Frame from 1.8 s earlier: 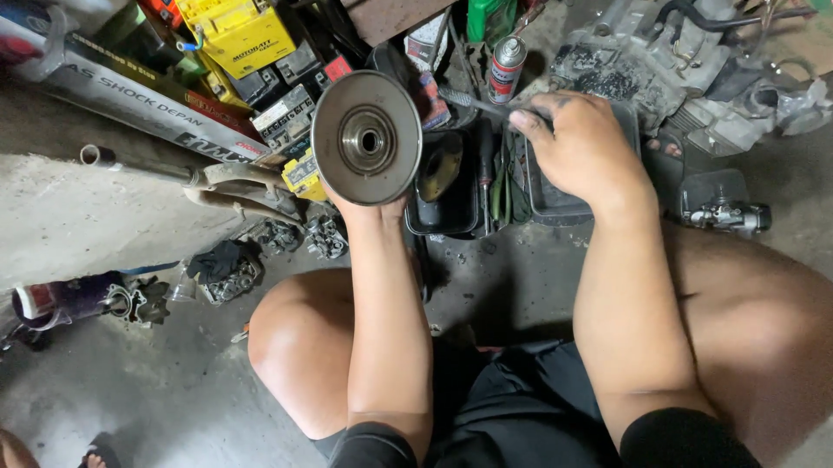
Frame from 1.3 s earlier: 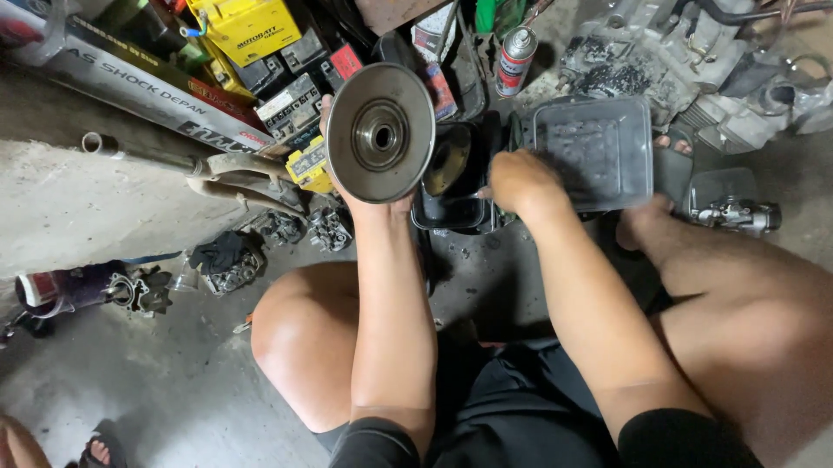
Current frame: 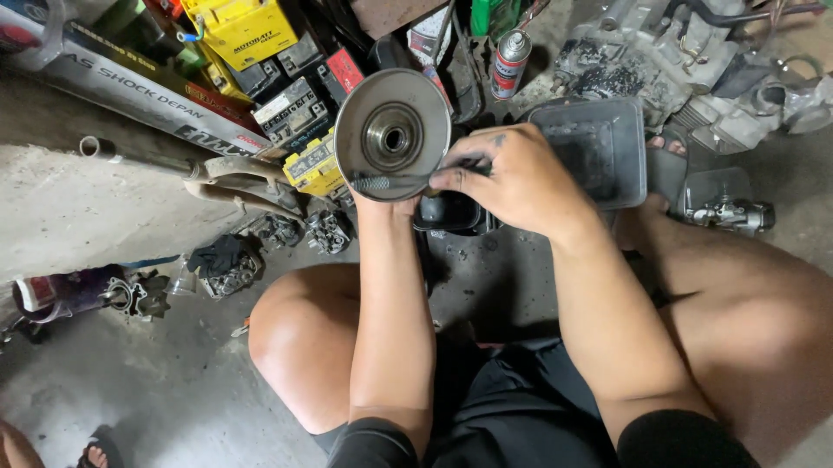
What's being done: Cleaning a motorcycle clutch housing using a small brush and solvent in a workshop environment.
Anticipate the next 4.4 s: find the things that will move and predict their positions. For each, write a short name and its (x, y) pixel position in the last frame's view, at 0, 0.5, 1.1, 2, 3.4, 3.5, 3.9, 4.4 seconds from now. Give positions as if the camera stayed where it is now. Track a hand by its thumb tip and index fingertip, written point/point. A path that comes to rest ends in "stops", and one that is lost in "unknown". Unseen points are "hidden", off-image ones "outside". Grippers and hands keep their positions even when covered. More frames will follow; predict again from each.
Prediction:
round metal clutch pulley with shaft: (392, 135) (400, 132) (390, 139) (398, 138) (406, 142) (416, 145) (411, 144) (432, 151)
dirty gray and green toothbrush: (426, 179) (430, 184) (453, 180) (474, 177) (479, 103) (470, 107) (481, 110) (461, 178)
left hand: (332, 178)/(331, 167) (333, 177)/(332, 166) (340, 137)/(340, 127) (345, 114)/(348, 105) (362, 114)/(371, 101) (365, 113)/(373, 100) (364, 114)/(375, 101) (376, 115)/(390, 103)
right hand: (430, 177)/(443, 171) (438, 178)/(446, 178) (469, 178)/(477, 178) (489, 176)/(500, 178) (491, 109)/(503, 94) (484, 114)/(492, 103) (499, 118)/(514, 103) (465, 170)/(476, 167)

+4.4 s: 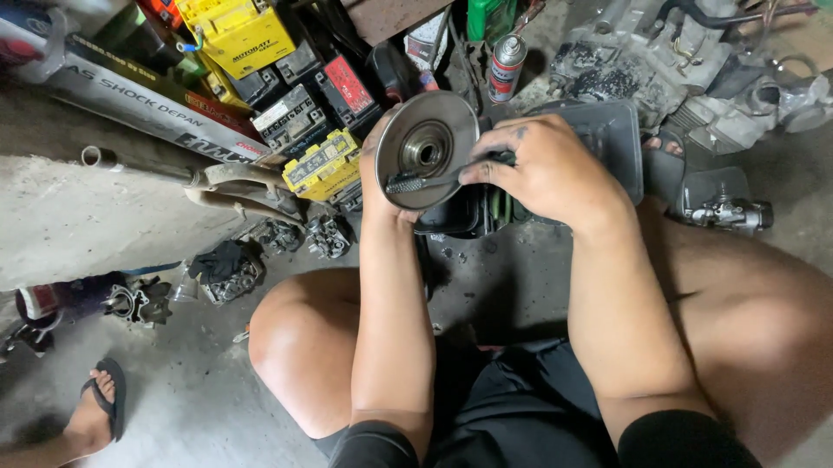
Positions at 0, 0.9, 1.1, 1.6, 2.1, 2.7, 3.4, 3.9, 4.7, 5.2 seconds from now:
round metal clutch pulley with shaft: (427, 151) (420, 147) (414, 147) (431, 157) (416, 157) (409, 151) (408, 154) (404, 150) (371, 139) (389, 104)
dirty gray and green toothbrush: (456, 177) (507, 110) (505, 134) (514, 127) (478, 180) (487, 130) (486, 140) (469, 188) (465, 131) (452, 144)
left hand: (371, 116)/(384, 104) (378, 110)/(397, 100) (363, 111)/(382, 119) (368, 102)/(391, 118) (340, 117)/(366, 127) (333, 123)/(355, 124) (329, 123)/(356, 132) (320, 123)/(349, 134) (305, 110)/(330, 126) (330, 102)/(354, 112)
right hand: (459, 169)/(470, 166) (521, 115)/(539, 103) (523, 134)/(530, 136) (539, 127)/(549, 129) (486, 177)/(505, 187) (501, 132)/(514, 115) (498, 141)/(513, 139) (480, 190)/(489, 194) (484, 139)/(477, 135) (466, 154)/(462, 156)

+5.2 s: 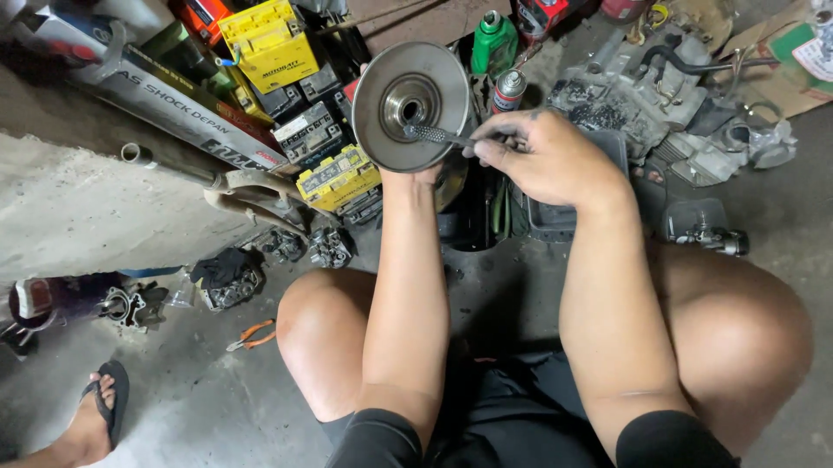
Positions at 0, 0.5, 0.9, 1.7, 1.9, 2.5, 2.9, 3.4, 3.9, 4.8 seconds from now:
round metal clutch pulley with shaft: (411, 108) (420, 105) (439, 121) (427, 114) (434, 115) (427, 106) (427, 105) (422, 111) (436, 120) (427, 118)
dirty gray and green toothbrush: (469, 143) (501, 110) (478, 174) (470, 164) (488, 126) (478, 131) (479, 130) (481, 138) (469, 138) (481, 151)
left hand: (359, 103)/(380, 113) (366, 78)/(390, 87) (372, 69)/(402, 83) (359, 90)/(391, 92) (365, 86)/(396, 94) (353, 83)/(379, 87) (358, 90)/(390, 92) (374, 95)/(397, 85) (385, 97)/(403, 88) (386, 94)/(396, 86)
right hand: (481, 152)/(477, 155) (504, 114)/(500, 111) (488, 179)/(480, 175) (468, 171)/(463, 169) (490, 140)/(489, 128) (483, 140)/(481, 131) (475, 137)/(476, 129) (484, 140)/(477, 148) (463, 141)/(461, 140) (477, 157)/(476, 151)

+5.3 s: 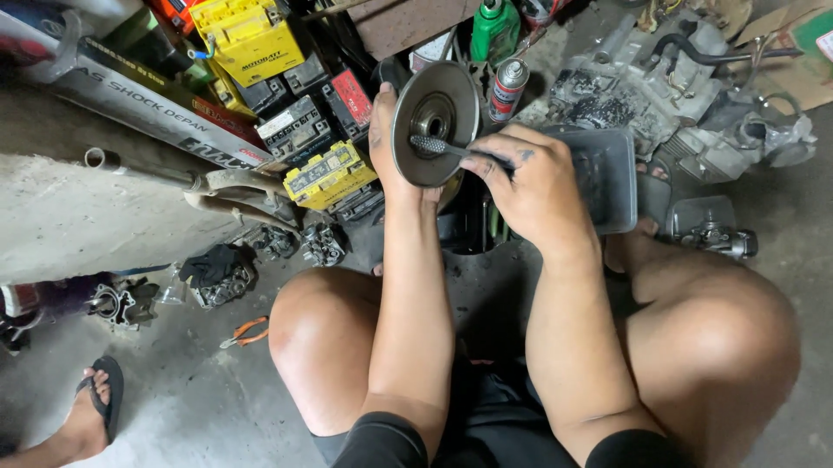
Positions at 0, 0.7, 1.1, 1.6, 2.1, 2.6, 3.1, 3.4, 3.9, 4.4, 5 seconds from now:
round metal clutch pulley with shaft: (435, 125) (408, 128) (408, 134) (409, 117) (415, 127) (420, 129) (434, 135) (454, 136) (491, 130) (478, 124) (406, 128)
dirty gray and green toothbrush: (467, 153) (478, 156) (479, 145) (464, 151) (466, 157) (474, 160) (525, 118) (506, 124) (556, 118) (554, 135) (510, 129)
left hand: (382, 97)/(397, 84) (373, 94)/(395, 93) (373, 90)/(393, 96) (343, 99)/(370, 102) (338, 100)/(372, 105) (348, 98)/(372, 106) (369, 100)/(386, 104) (413, 97)/(419, 103) (397, 89)/(409, 80) (384, 99)/(380, 74) (340, 117)/(409, 76)
right hand: (468, 162)/(473, 147) (476, 158)/(473, 157) (476, 150)/(478, 144) (463, 162)/(463, 151) (463, 166)/(465, 153) (479, 168)/(481, 160) (521, 125)/(512, 138) (478, 149)/(477, 145) (519, 128)/(523, 137) (532, 130)/(529, 135) (488, 151)/(490, 143)

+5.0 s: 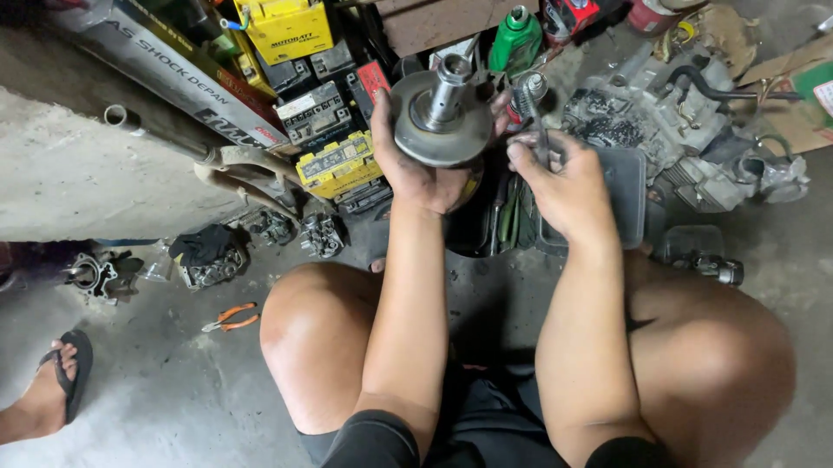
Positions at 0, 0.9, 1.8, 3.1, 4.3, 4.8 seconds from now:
round metal clutch pulley with shaft: (442, 118) (413, 112) (418, 114) (475, 149) (435, 124) (451, 134)
dirty gray and green toothbrush: (540, 134) (486, 221) (559, 157) (543, 144) (510, 181) (540, 135)
left hand: (380, 98)/(452, 67) (333, 101)/(420, 34) (349, 106)/(426, 46) (423, 112)/(473, 115) (378, 84)/(456, 67) (386, 99)/(462, 74)
right hand: (516, 153)/(518, 146) (485, 225)/(500, 216) (570, 165)/(577, 167) (550, 153)/(547, 163) (524, 183)/(515, 188) (546, 140)/(543, 147)

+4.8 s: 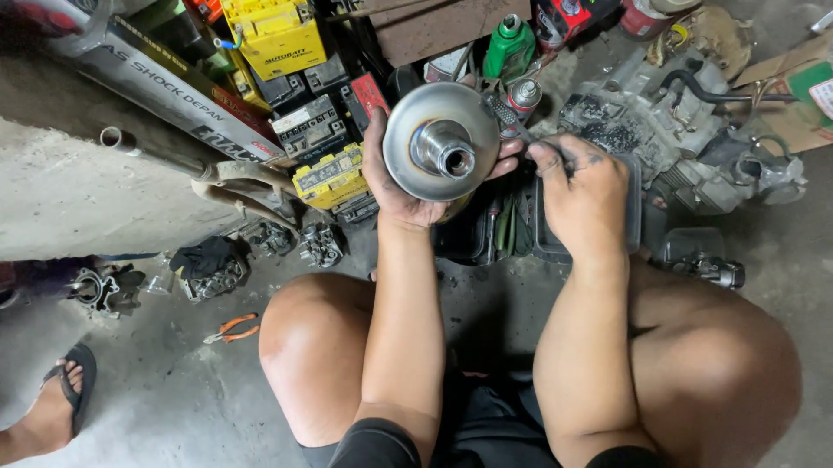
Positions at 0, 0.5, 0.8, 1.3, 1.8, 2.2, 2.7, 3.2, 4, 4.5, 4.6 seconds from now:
round metal clutch pulley with shaft: (441, 142) (435, 126) (444, 130) (423, 130) (429, 131) (434, 128) (430, 127) (430, 129) (405, 124) (396, 128) (394, 127)
dirty gray and green toothbrush: (531, 140) (481, 181) (469, 191) (484, 191) (490, 188) (498, 166) (520, 156) (549, 150) (503, 207) (478, 232) (481, 232)
left hand: (375, 107)/(451, 81) (366, 97)/(450, 74) (380, 95)/(449, 82) (360, 113)/(430, 66) (363, 114)/(441, 66) (374, 112)/(441, 66) (369, 97)/(412, 77) (373, 106)/(430, 77) (370, 111)/(402, 83) (353, 125)/(386, 69) (348, 126)/(386, 69)
right hand: (537, 145)/(534, 152) (489, 182)/(487, 186) (476, 192)/(474, 193) (495, 196)/(491, 192) (502, 196)/(498, 196) (505, 175)/(509, 163) (523, 161)/(525, 161) (558, 150)/(548, 157) (514, 213)/(529, 211) (481, 233)/(497, 226) (486, 235)/(506, 230)

